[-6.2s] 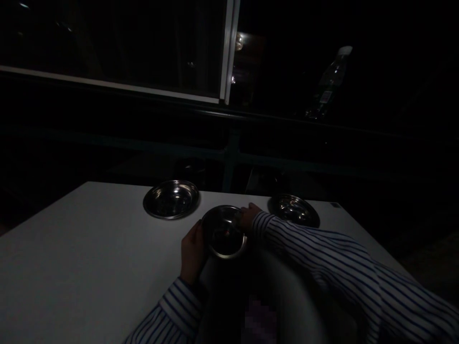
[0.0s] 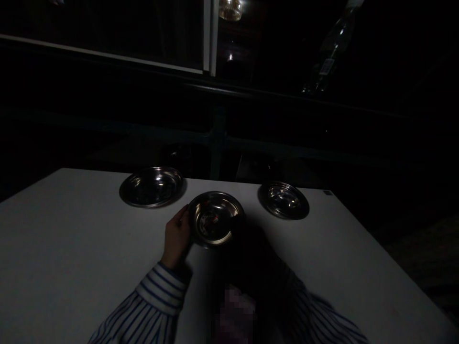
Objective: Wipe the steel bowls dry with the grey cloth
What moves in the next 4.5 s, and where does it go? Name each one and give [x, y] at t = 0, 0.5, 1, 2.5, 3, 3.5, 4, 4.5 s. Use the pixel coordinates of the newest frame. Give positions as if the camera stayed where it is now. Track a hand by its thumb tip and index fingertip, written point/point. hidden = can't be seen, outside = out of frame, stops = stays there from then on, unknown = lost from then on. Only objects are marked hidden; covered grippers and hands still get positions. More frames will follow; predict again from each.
steel bowl: [217, 219] [214, 219] [215, 220] [214, 222] [211, 224] [216, 222] [210, 226] [210, 226]
grey cloth: [237, 224] [239, 213] [246, 216] [234, 203] [199, 200] stops
left hand: [189, 212]/[190, 206] [190, 212]/[192, 206] [191, 212]/[194, 206] [195, 211]/[200, 205] [193, 211]/[199, 207] [194, 211]/[199, 206] [195, 212]/[202, 209] [194, 212]/[201, 214]
right hand: [227, 248]/[227, 232] [232, 237]/[231, 223] [236, 235]/[238, 208] [237, 213]/[233, 213] [205, 206]/[200, 204] unknown

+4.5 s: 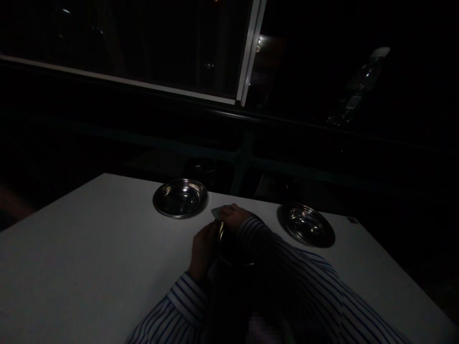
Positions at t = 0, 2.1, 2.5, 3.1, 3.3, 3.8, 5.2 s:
grey cloth: [219, 213] hidden [268, 243] [262, 236] [273, 241] [279, 227] [273, 217]
left hand: [218, 226]/[223, 228] [196, 218]/[207, 218] [199, 222]/[200, 220] [264, 233]/[262, 232] [268, 228]/[266, 227] [283, 213]/[270, 205] [275, 206]/[271, 204]
right hand: [223, 221]/[217, 217] [225, 254]/[220, 244] [281, 265]/[268, 243] [269, 261]/[262, 242] [294, 242]/[286, 225] [292, 220]/[283, 217] [280, 209]/[274, 206]

